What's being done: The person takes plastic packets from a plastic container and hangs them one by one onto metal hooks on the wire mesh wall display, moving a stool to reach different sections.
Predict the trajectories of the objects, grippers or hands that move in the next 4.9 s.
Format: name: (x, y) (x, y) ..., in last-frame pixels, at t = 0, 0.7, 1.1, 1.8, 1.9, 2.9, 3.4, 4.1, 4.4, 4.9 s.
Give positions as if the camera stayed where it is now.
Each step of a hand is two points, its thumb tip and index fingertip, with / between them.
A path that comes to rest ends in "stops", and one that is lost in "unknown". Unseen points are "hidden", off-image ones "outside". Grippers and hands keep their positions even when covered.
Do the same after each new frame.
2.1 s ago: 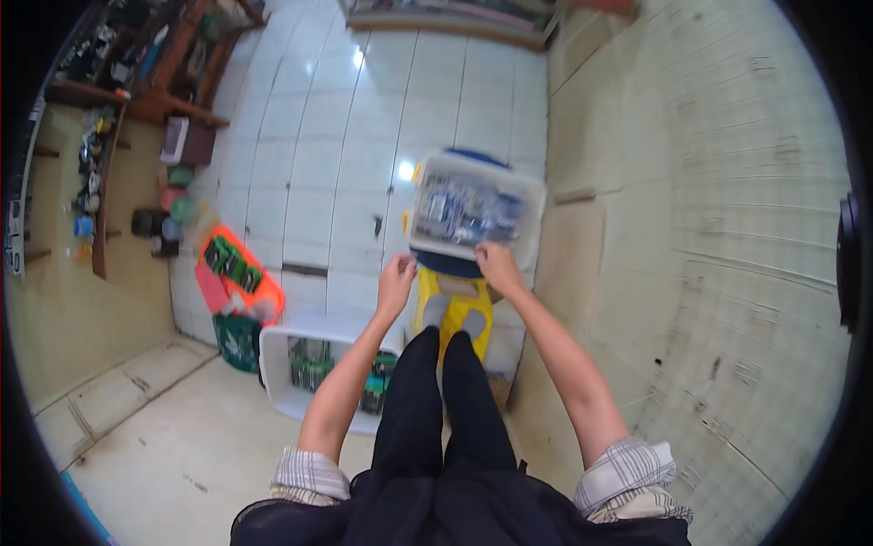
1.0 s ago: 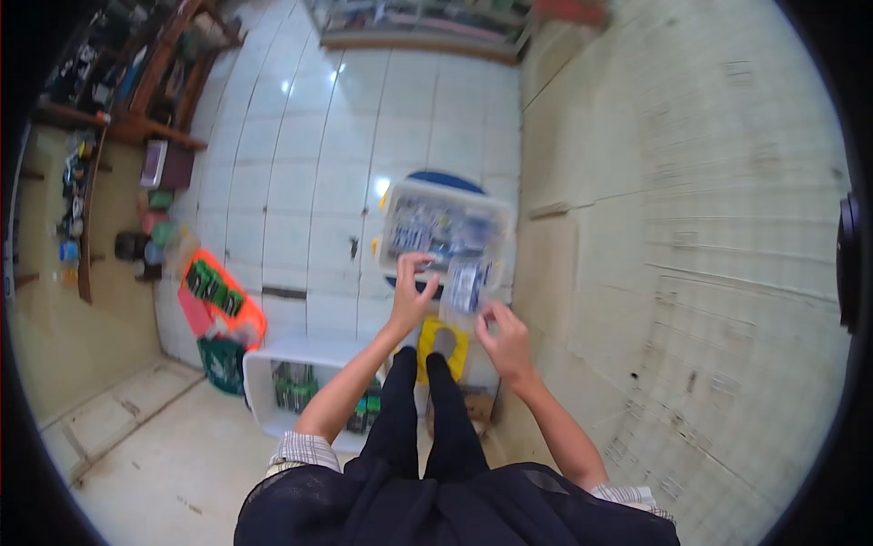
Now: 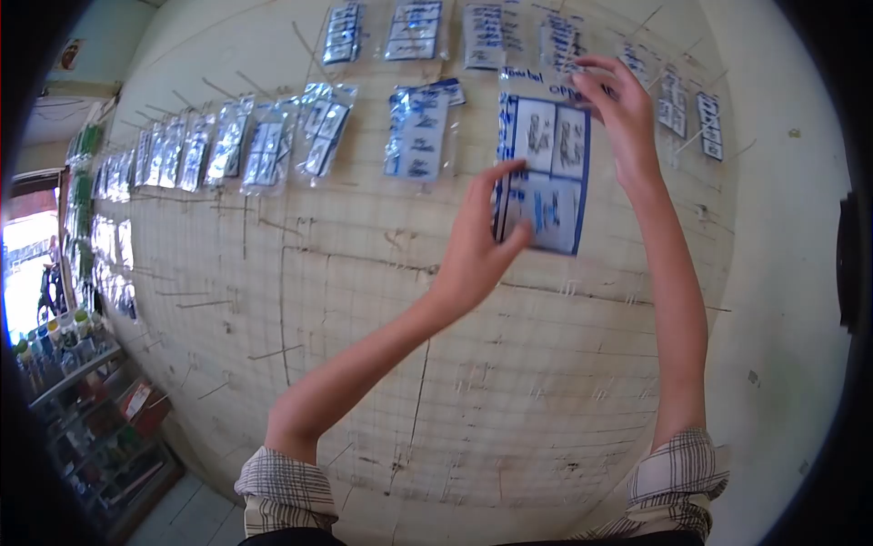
clear packet with blue-bordered three-panel card: (546, 167) (574, 84) (567, 90) (546, 155) (544, 157) hidden hidden hidden hidden hidden
clear packet with handwritten A-series model list: hidden hidden hidden hidden hidden hidden hidden outside outside (265, 541)
left hand: (519, 225)/(512, 167) (562, 118)/(555, 72) (559, 129)/(550, 82) (536, 189)/(530, 148) (535, 193)/(528, 152) outside outside outside outside outside/(243, 527)
right hand: (580, 78)/(578, 65) (583, 27)/(577, 21) (580, 33)/(576, 27) (563, 112)/(577, 97) (562, 117)/(575, 102) outside outside outside outside (277, 531)/(273, 526)

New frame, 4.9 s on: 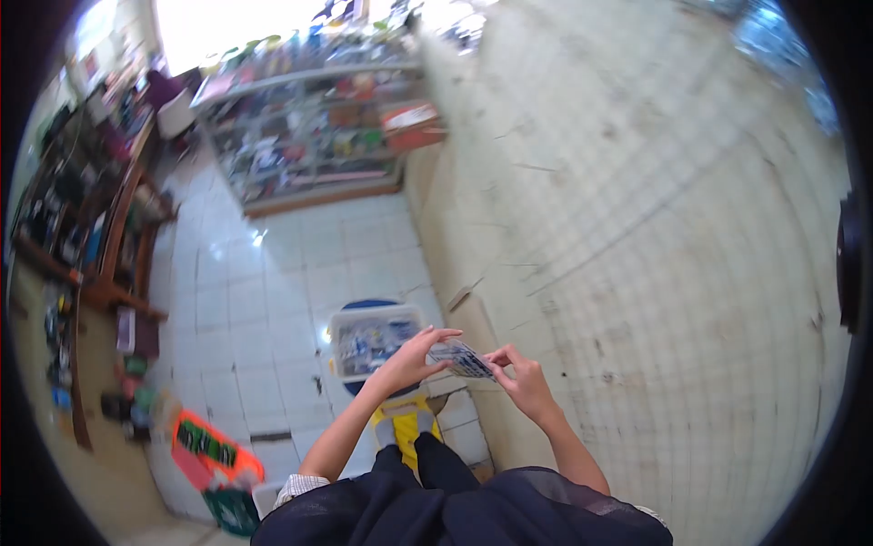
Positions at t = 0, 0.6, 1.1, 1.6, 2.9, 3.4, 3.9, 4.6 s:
clear packet with handwritten A-series model list: (462, 359) (750, 463) hidden hidden hidden hidden hidden hidden
left hand: (451, 364)/(457, 330) (753, 454)/(781, 409) unknown

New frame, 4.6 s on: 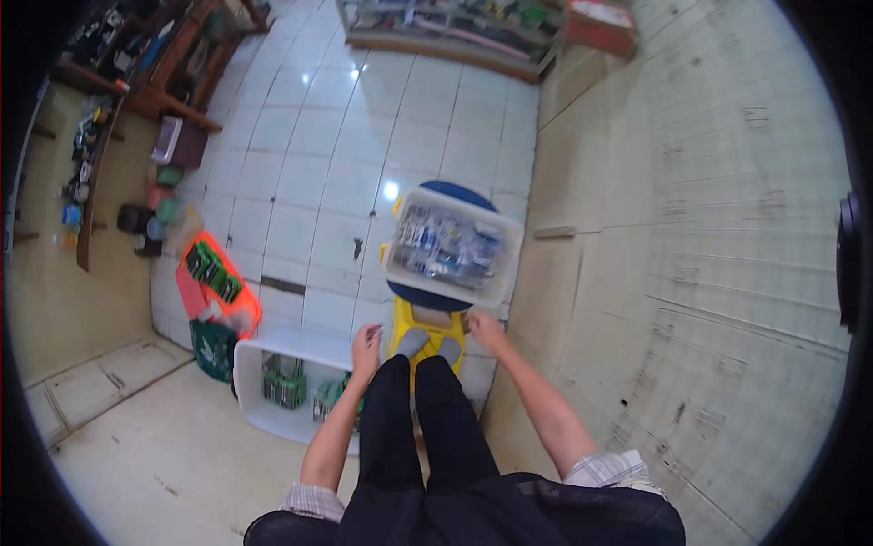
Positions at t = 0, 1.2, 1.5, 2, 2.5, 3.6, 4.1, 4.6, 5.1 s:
clear packet with stacked white labels: hidden (447, 267) (484, 300) outside hidden hidden hidden hidden hidden
left hand: (379, 332)/(380, 324) (442, 276)/(439, 261) (478, 301)/(473, 268) unknown
right hand: (471, 320)/(467, 317) (454, 277)/(461, 276) (499, 323)/(504, 320) unknown

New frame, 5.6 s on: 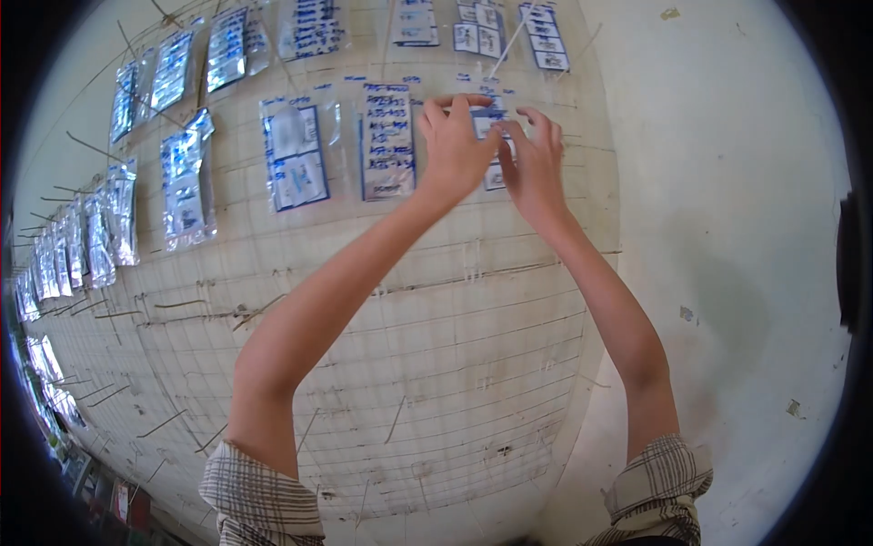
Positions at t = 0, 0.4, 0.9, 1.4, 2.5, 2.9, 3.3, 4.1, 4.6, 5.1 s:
clear packet with handwritten OPPO Reno list: hidden hidden hidden hidden outside (232, 545) (358, 516) (629, 132) (621, 91) (616, 87)
left hand: (494, 135)/(476, 104) (282, 509)/(283, 496) unknown
right hand: (508, 149)/(504, 126) outside outside outside outside (262, 540)/(257, 536) (442, 485)/(460, 464) (658, 88)/(645, 58) (632, 53)/(616, 21) (626, 55)/(614, 25)

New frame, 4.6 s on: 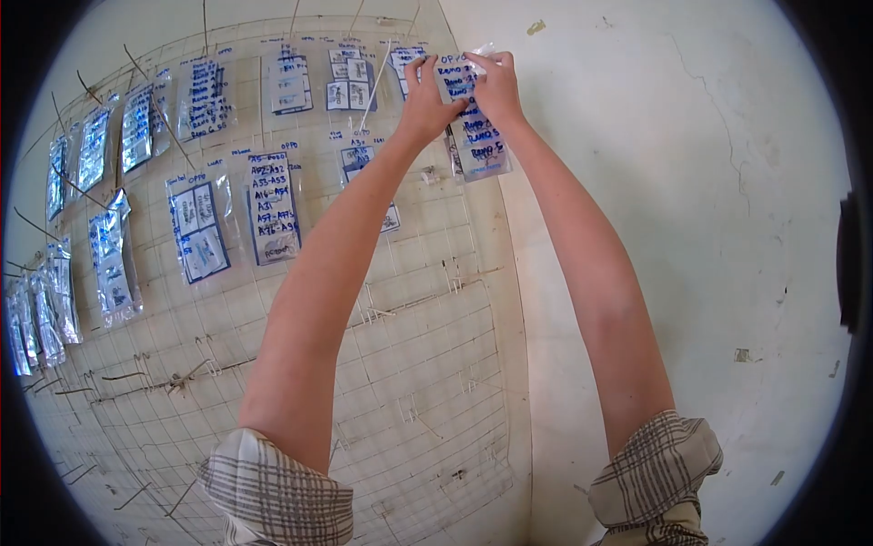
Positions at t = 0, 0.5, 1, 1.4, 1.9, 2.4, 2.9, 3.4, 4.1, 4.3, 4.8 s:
clear packet with handwritten OPPO Reno list: (476, 117) (474, 114) (473, 110) (461, 140) (422, 174) (437, 183) stops
left hand: (467, 102)/(433, 55) (470, 99)/(434, 55) (465, 94)/(428, 52) (454, 123)/(419, 81) (421, 196)/(411, 155) (396, 246)/(399, 230) outside unknown
right hand: (484, 78)/(465, 52) (480, 81)/(467, 55) (472, 77)/(464, 53) (458, 111)/(453, 87) (427, 181)/(427, 159) (433, 242)/(423, 230) outside outside unknown

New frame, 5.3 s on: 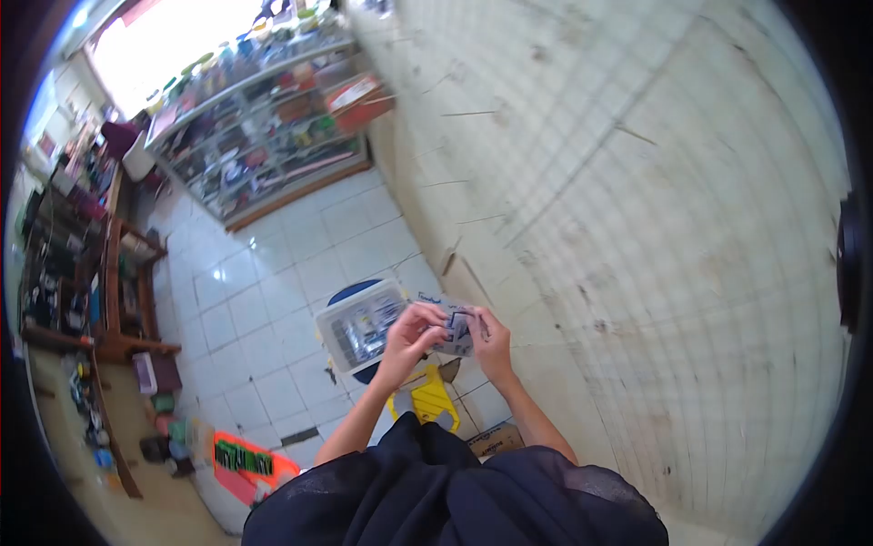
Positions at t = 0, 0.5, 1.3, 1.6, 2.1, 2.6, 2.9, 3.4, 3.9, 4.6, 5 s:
clear packet with blue VIVO lettering: (449, 326) (656, 467) hidden hidden hidden hidden hidden hidden hidden hidden hidden
left hand: (439, 329)/(436, 320) (668, 457)/(696, 405) unknown
right hand: (468, 323)/(467, 308) (676, 459)/(685, 442) unknown

